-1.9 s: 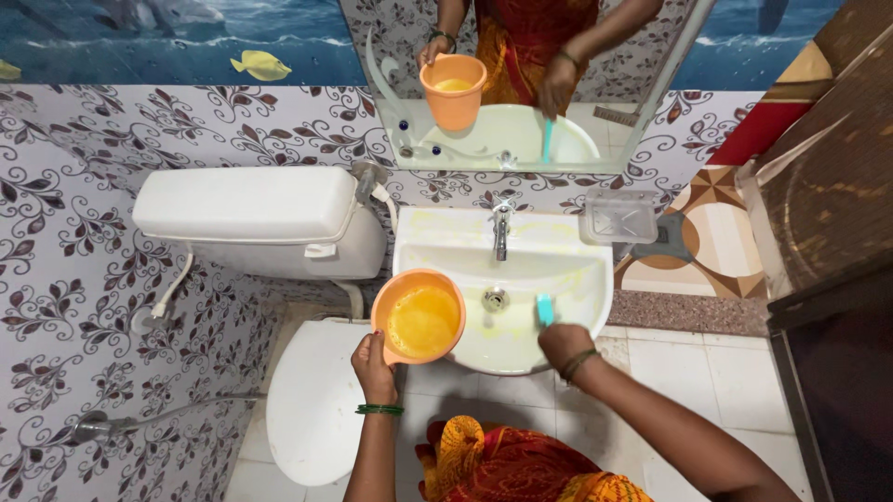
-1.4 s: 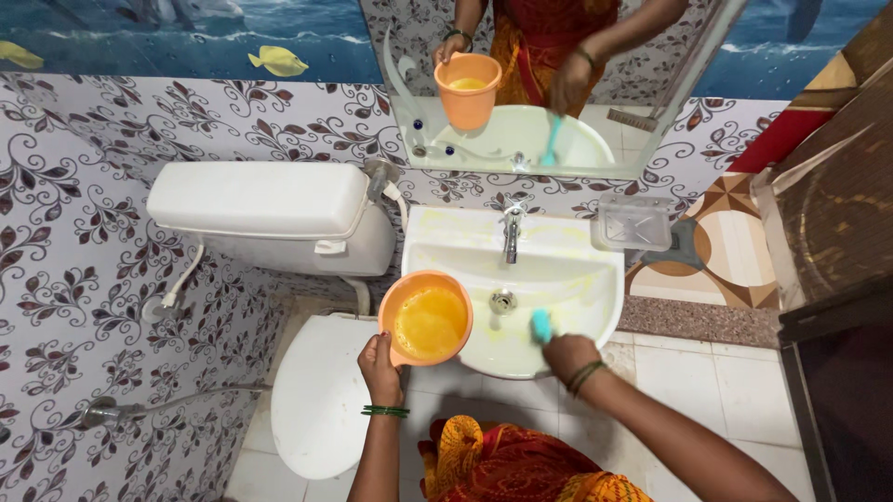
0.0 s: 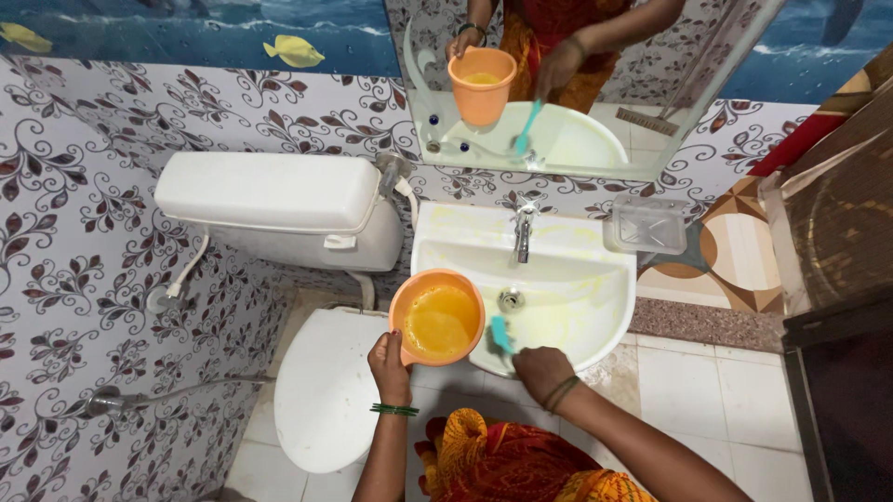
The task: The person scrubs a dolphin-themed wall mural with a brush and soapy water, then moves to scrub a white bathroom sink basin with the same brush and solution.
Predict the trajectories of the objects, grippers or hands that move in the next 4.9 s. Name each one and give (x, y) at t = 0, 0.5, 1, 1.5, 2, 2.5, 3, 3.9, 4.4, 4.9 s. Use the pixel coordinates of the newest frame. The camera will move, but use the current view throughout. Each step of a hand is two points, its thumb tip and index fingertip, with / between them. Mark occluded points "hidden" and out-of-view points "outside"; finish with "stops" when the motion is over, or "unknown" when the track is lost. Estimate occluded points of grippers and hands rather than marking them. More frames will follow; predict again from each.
orange plastic mug: (437, 318) (436, 318) (435, 318) (435, 318) (436, 318) (438, 319) (439, 318) (434, 320) (435, 321) (382, 404)
teal scrub brush: (504, 343) (492, 335) (488, 339) (513, 310) (565, 321) (576, 331) (571, 252) (629, 355) (608, 369) (475, 362)
left hand: (394, 331)/(403, 347) (393, 331)/(404, 348) (394, 332)/(402, 352) (393, 331)/(402, 349) (394, 330)/(401, 349) (395, 330)/(405, 347) (396, 329)/(406, 344) (394, 337)/(406, 346) (398, 344)/(408, 361) (339, 437)/(347, 463)
right hand: (535, 370)/(534, 368) (521, 359)/(515, 354) (523, 355)/(512, 350) (533, 334)/(529, 333) (588, 346)/(583, 342) (623, 355)/(604, 338) (603, 297)/(594, 276) (713, 404)/(673, 372) (680, 404)/(648, 385) (515, 396)/(498, 376)

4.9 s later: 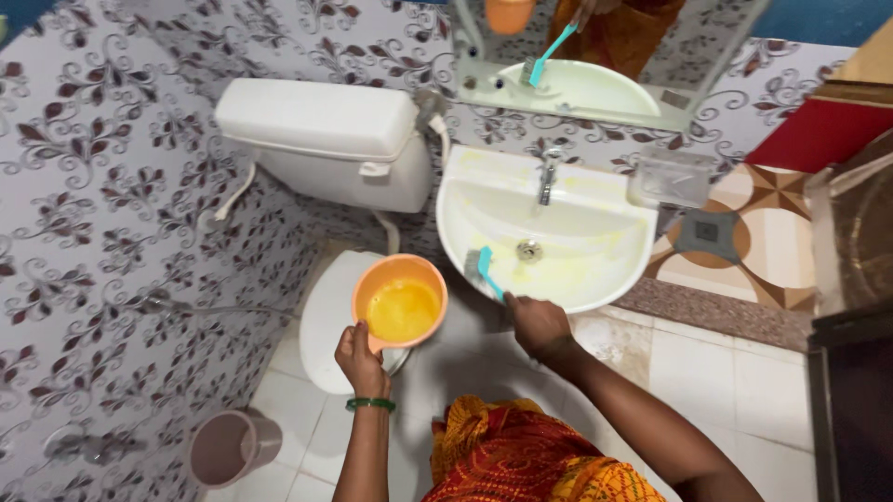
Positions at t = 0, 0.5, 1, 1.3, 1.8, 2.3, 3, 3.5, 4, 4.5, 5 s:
orange plastic mug: (400, 300) (359, 351) (409, 302) (438, 266) (465, 237) (466, 236) (467, 235) (462, 238) (475, 245) stops
teal scrub brush: (488, 279) (491, 274) (472, 226) (548, 255) (500, 198) (598, 229) (590, 233) (578, 189) (581, 191) (628, 228) (593, 234)
left hand: (360, 321)/(365, 343) (316, 369)/(316, 395) (365, 317)/(368, 337) (395, 277)/(397, 298) (426, 249)/(430, 269) (427, 246)/(431, 266) (427, 240)/(427, 259) (424, 243)/(419, 264) stops
right hand: (522, 312)/(508, 294) (525, 290)/(515, 285) (494, 256)/(491, 250) (564, 277)/(564, 271) (543, 232)/(526, 217) (637, 264)/(619, 247) (615, 273)/(619, 257) (589, 227)/(597, 212) (594, 230)/(603, 224) (649, 269)/(646, 256) (617, 247)/(611, 246)

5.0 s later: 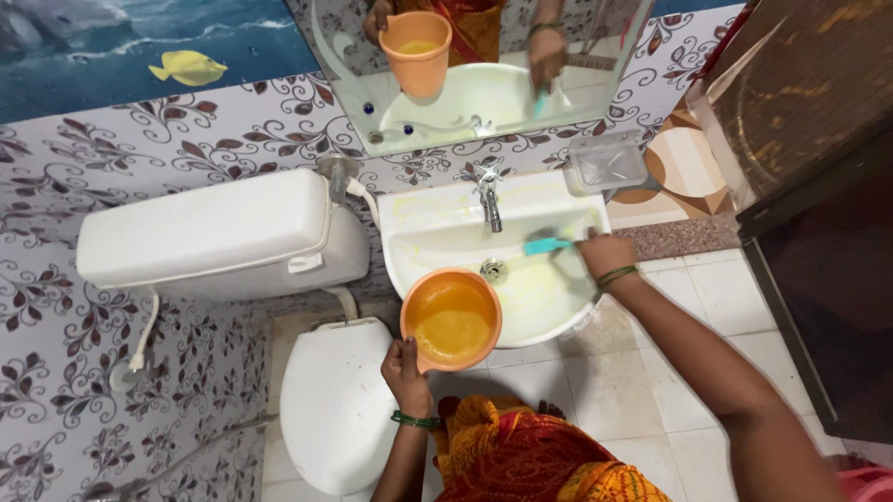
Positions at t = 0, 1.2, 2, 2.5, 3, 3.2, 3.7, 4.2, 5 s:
teal scrub brush: (557, 244) (513, 277) (537, 312) (522, 317) (511, 316) (492, 297) (494, 292) (495, 303) (510, 321)
left hand: (407, 337)/(409, 364) (411, 342)/(421, 364) (408, 344)/(418, 367) (407, 347)/(417, 371) (405, 352)/(416, 374) stops
right hand: (586, 250)/(578, 249) (544, 293)/(540, 288) (552, 336)/(551, 334) (534, 341)/(531, 342) (522, 340)/(524, 335) (509, 323)/(511, 327) (511, 314)/(512, 314) (510, 337)/(515, 331) (535, 343)/(536, 333)

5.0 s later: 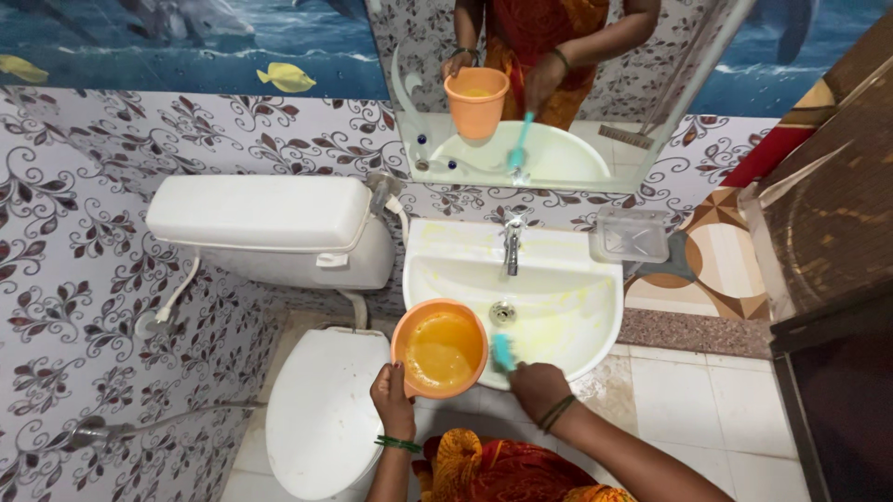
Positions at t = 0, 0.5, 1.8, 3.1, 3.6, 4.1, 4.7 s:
teal scrub brush: (505, 360) (506, 363) (545, 336) (495, 353) (510, 354) (504, 358) (501, 360)
right hand: (524, 387)/(528, 378) (527, 392)/(529, 389) (539, 375)/(542, 379) (508, 388)/(511, 386) (520, 390)/(524, 387) (521, 386)/(521, 388) (499, 353)/(499, 351)

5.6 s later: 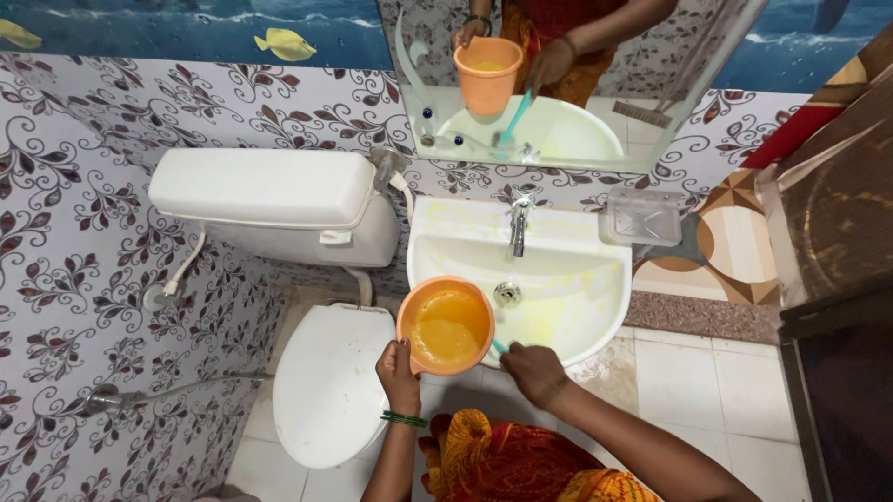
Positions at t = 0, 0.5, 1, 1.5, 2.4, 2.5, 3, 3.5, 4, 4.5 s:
teal scrub brush: (500, 346) (484, 293) (512, 303) (543, 304) (534, 341) (539, 342) (560, 314) (554, 314) (565, 310) (592, 304)
right hand: (517, 365)/(513, 363) (502, 332)/(502, 331) (525, 344)/(525, 344) (545, 345)/(544, 349) (568, 357)/(554, 351) (560, 357)/(547, 347) (554, 353)/(543, 350) (552, 358)/(542, 344) (555, 350)/(549, 343) (575, 347)/(570, 345)

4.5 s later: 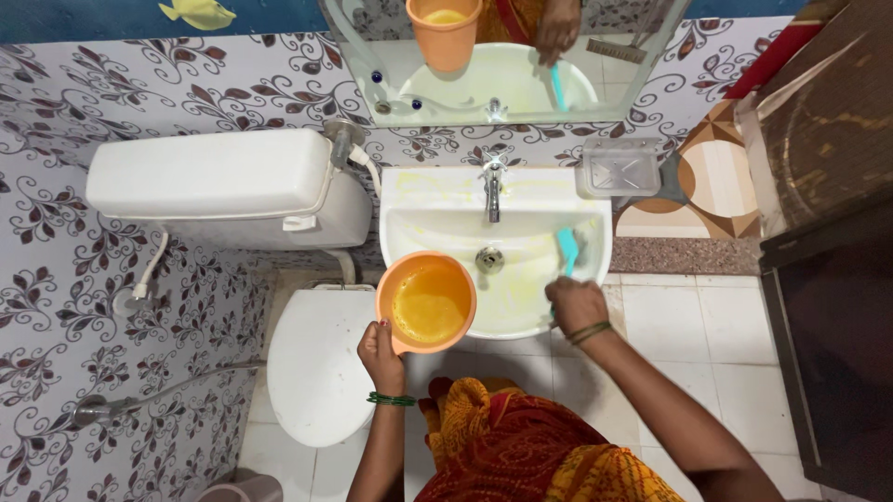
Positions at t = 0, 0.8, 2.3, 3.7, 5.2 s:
teal scrub brush: (569, 264) (512, 321) (491, 313) (510, 274) (503, 271)
right hand: (555, 309)/(551, 308) (525, 339)/(512, 334) (501, 322)/(497, 313) (524, 300)/(509, 296) (508, 300)/(498, 294)

